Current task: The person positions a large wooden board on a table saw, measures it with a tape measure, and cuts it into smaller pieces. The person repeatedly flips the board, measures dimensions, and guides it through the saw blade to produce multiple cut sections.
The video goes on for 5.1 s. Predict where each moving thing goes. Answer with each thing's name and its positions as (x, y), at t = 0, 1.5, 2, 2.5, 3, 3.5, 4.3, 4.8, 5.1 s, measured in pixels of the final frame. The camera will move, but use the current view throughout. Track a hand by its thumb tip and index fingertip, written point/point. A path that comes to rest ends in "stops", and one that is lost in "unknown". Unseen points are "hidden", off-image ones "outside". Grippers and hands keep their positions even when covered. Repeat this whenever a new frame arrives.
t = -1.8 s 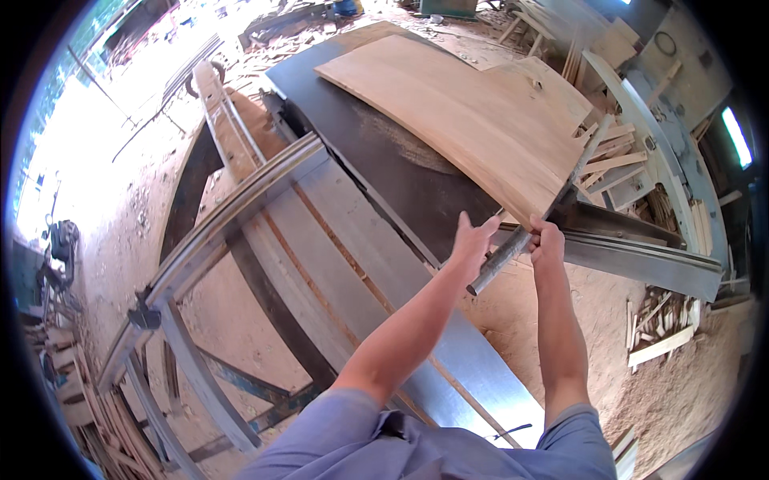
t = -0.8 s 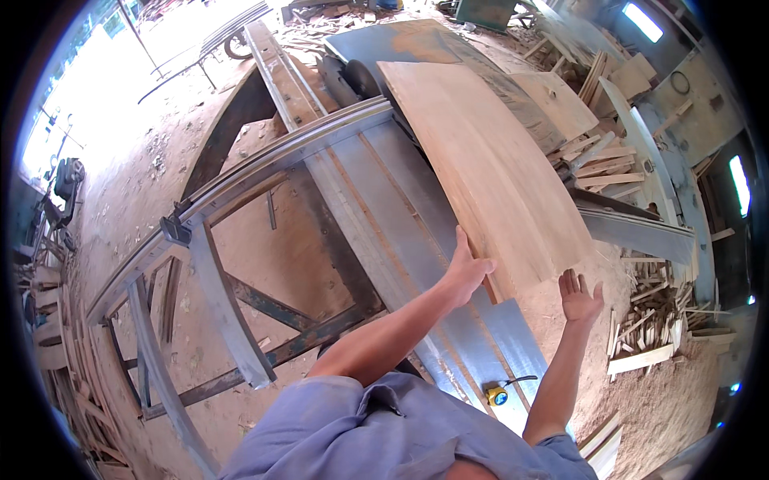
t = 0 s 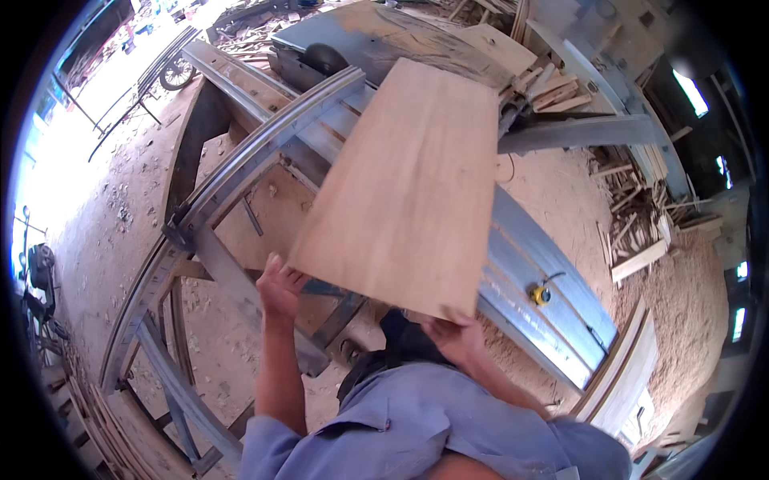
large wooden board: (408, 186) (343, 192) (342, 182) (345, 183) (331, 193) (325, 200) (344, 220) (339, 218) (347, 225)
left hand: (277, 257)/(294, 252) (292, 335)/(295, 309) (290, 328)/(293, 303) (292, 336)/(291, 307) (290, 310)/(265, 298) (224, 276)/(221, 279) (169, 252)/(162, 265) (165, 250)/(161, 263) (162, 249)/(156, 259)
right hand: (453, 311)/(443, 299) (375, 252)/(365, 251) (373, 247)/(364, 248) (373, 244)/(373, 259) (387, 247)/(390, 260) (475, 189)/(468, 192) (475, 137)/(486, 134) (477, 138)/(482, 137) (483, 142)/(486, 141)

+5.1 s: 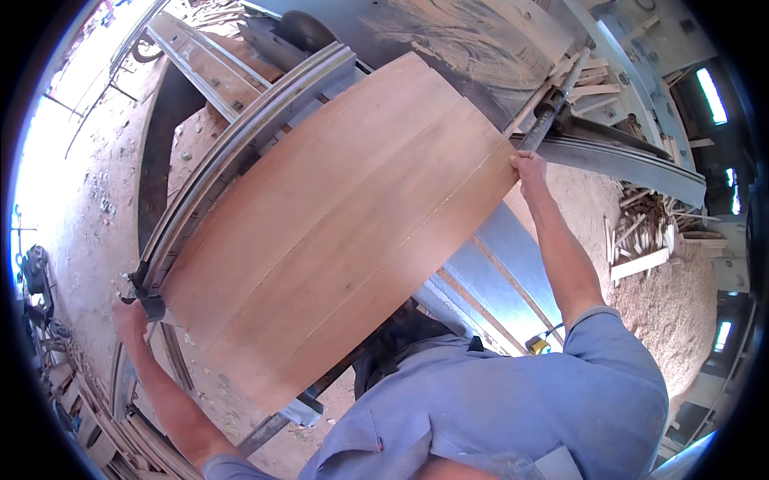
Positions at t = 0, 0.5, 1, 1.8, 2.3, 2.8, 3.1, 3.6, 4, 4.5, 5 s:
large wooden board: (336, 228) (326, 219) (329, 221) (319, 199) (291, 158) (247, 119) (232, 105) (223, 114) (236, 139) (279, 183) (301, 226)
metal flip stop: (147, 301) (141, 304) (135, 266) stops
sliding saw table with fence: (240, 138) (240, 138) (240, 138) (234, 137) (215, 101) (193, 70) (185, 61) (181, 68) (187, 86) (206, 112) (236, 161)
left hand: (134, 301)/(132, 310) (120, 289)/(109, 289) (208, 235)/(177, 230) (226, 166)/(194, 155) (198, 139)/(172, 128) (170, 105)/(151, 96) (164, 89)/(148, 83) (167, 90)/(150, 85) (183, 105)/(161, 96) (279, 292)/(278, 285) (315, 327)/(318, 313)
right hand: (509, 155)/(512, 152) (492, 145)/(502, 136) (447, 194)/(448, 174) (373, 229)/(372, 195) (318, 191)/(322, 156) (256, 133)/(261, 102) (236, 111)/(242, 82) (243, 112)/(248, 84) (279, 140)/(283, 109) (336, 200)/(338, 164) (370, 230)/(366, 198)

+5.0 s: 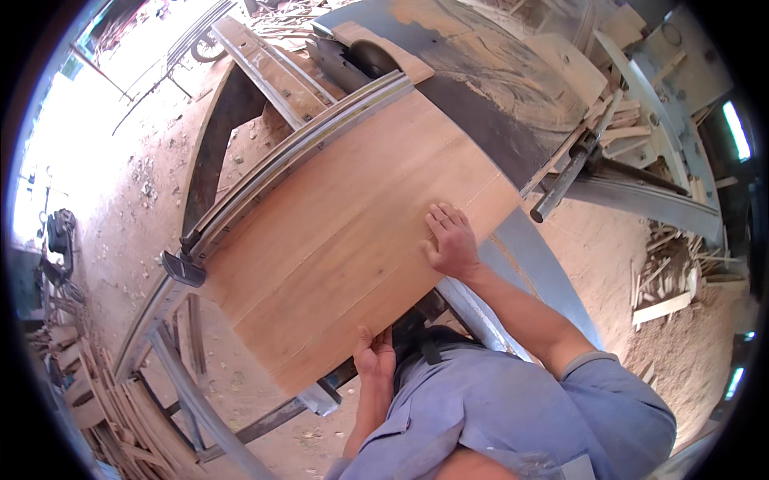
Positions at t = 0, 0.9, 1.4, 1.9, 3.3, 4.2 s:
large wooden board: (358, 234) (229, 266) (490, 165) (430, 241) (378, 249) (402, 219)
sliding saw table with fence: (288, 150) (288, 150) (288, 150) (288, 150) (288, 150) (327, 146)
left hand: (357, 326)/(361, 315) (226, 440)/(213, 415) (223, 46)/(222, 71) (305, 246)/(283, 233) (279, 343)/(255, 353) (311, 185)/(274, 158)
right hand: (422, 243)/(423, 214) (209, 29)/(255, 31) (543, 236)/(524, 214) (567, 250)/(572, 238) (524, 191)/(528, 191) (451, 254)/(450, 233)

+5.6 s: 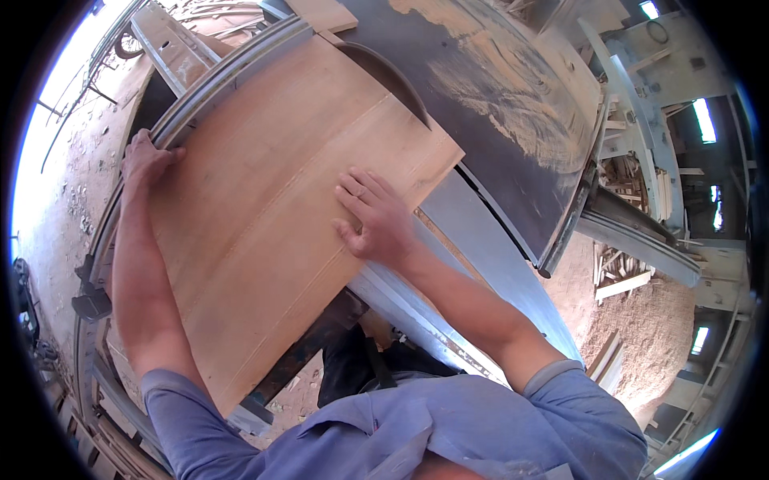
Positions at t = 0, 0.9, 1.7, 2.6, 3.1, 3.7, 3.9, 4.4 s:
large wooden board: (288, 204) (270, 192) (347, 292) (379, 318) (404, 348) stops
yellow tape measure: hidden hidden hidden (554, 398) (474, 446) (494, 317) (534, 242) (518, 215)
sliding saw table with fence: (192, 108) (180, 109) (302, 224) (326, 284) stops
left hand: (176, 153)/(151, 138) (175, 146)/(147, 130) (401, 373)/(383, 350) (439, 402)/(449, 385) (453, 428)/(446, 419) (283, 451)/(264, 446) (247, 443)/(232, 441) (247, 442)/(243, 443)
right hand: (342, 223)/(343, 192) (337, 208)/(332, 179) (448, 319)/(448, 302) (539, 391)/(548, 378) (458, 423)/(455, 411) (484, 304)/(475, 297) (515, 225)/(505, 220) (502, 203)/(497, 198)

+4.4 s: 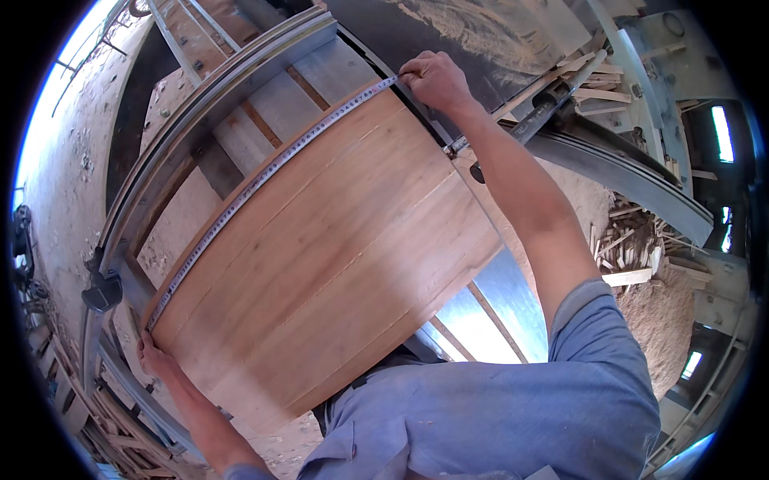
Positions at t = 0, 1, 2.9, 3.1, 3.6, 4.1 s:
yellow tape measure: (412, 76) (397, 75) (492, 350) (491, 352) (501, 349) (511, 342)
metal flip stop: (102, 292) (102, 292) (104, 286) (104, 281) (107, 273) (107, 274)
left hand: (142, 333)/(141, 335) (158, 335)/(153, 338) (98, 239)/(97, 241) (87, 225)/(92, 237) (100, 263)/(101, 248) (102, 265)/(102, 252)
right hand: (405, 76)/(402, 73) (390, 81)/(394, 75) (490, 344)/(499, 341) (490, 345)/(499, 342) (498, 339)/(507, 338) (506, 332)/(513, 332)

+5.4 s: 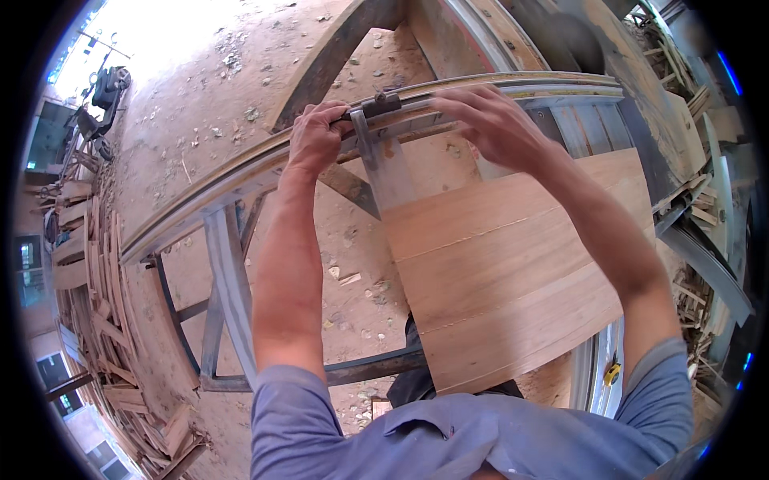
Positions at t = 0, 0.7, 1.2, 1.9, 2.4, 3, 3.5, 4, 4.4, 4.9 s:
large wooden board: (523, 270) (523, 270) (523, 270) (523, 270) (523, 270) (521, 261) (527, 253) (529, 224) (524, 200) (520, 201)
metal flip stop: (363, 124) (370, 128) (366, 127) (367, 127) (375, 127) (350, 138) (372, 137) stops
left hand: (350, 125)/(350, 112) (353, 124)/(355, 108) (352, 127)/(351, 109) (352, 127)/(354, 109) (389, 113)/(358, 116) (354, 99)/(336, 97) (419, 307)/(379, 287) (438, 294)/(397, 268) (441, 265)/(401, 234) (437, 270)/(398, 237)
right hand: (461, 126)/(440, 105) (378, 95)/(380, 73) (402, 116)/(378, 112) (392, 122)/(373, 101) (538, 281)/(544, 257) (569, 323)/(575, 308) (641, 273)/(650, 266) (649, 235)/(649, 238) (646, 211)/(647, 214) (640, 208)/(642, 209)

